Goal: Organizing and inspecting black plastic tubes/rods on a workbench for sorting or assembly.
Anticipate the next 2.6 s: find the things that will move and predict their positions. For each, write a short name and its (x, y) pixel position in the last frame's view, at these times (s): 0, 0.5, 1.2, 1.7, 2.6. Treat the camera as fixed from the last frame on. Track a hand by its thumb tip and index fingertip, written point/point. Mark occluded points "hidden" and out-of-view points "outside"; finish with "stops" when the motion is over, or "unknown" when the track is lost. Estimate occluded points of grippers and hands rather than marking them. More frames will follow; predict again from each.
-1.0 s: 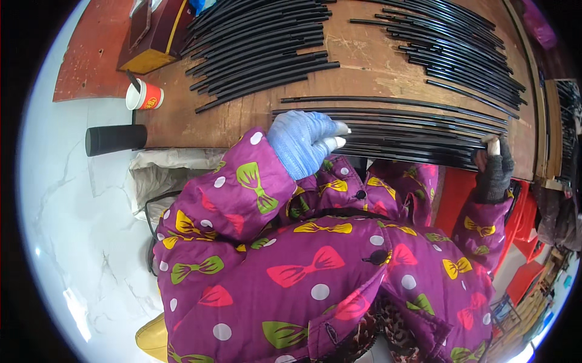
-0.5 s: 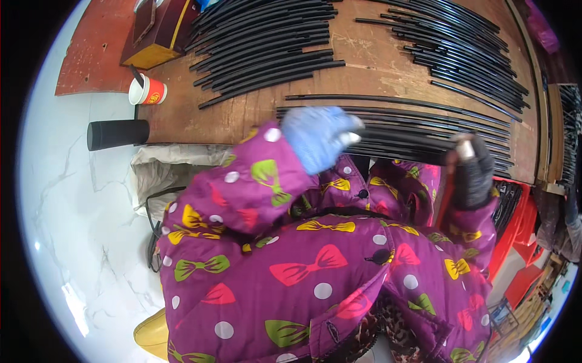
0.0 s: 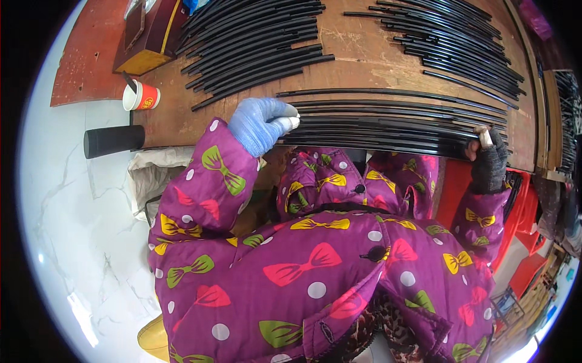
long black telescopic rod: (387, 123) (402, 125) hidden hidden hidden
thick black tube: (246, 86) (246, 86) (251, 84) (295, 88) (344, 118)
thin black tube: (473, 87) (473, 87) (470, 86) (431, 83) (451, 118)
left hand: (292, 122)/(292, 116) (262, 120)/(263, 117) (254, 92)/(251, 78) (277, 96)/(283, 84) (310, 122)/(317, 113)
right hand: (488, 135)/(478, 130) (516, 148)/(511, 143) (478, 94)/(479, 82) (457, 104)/(456, 90) (502, 112)/(503, 99)

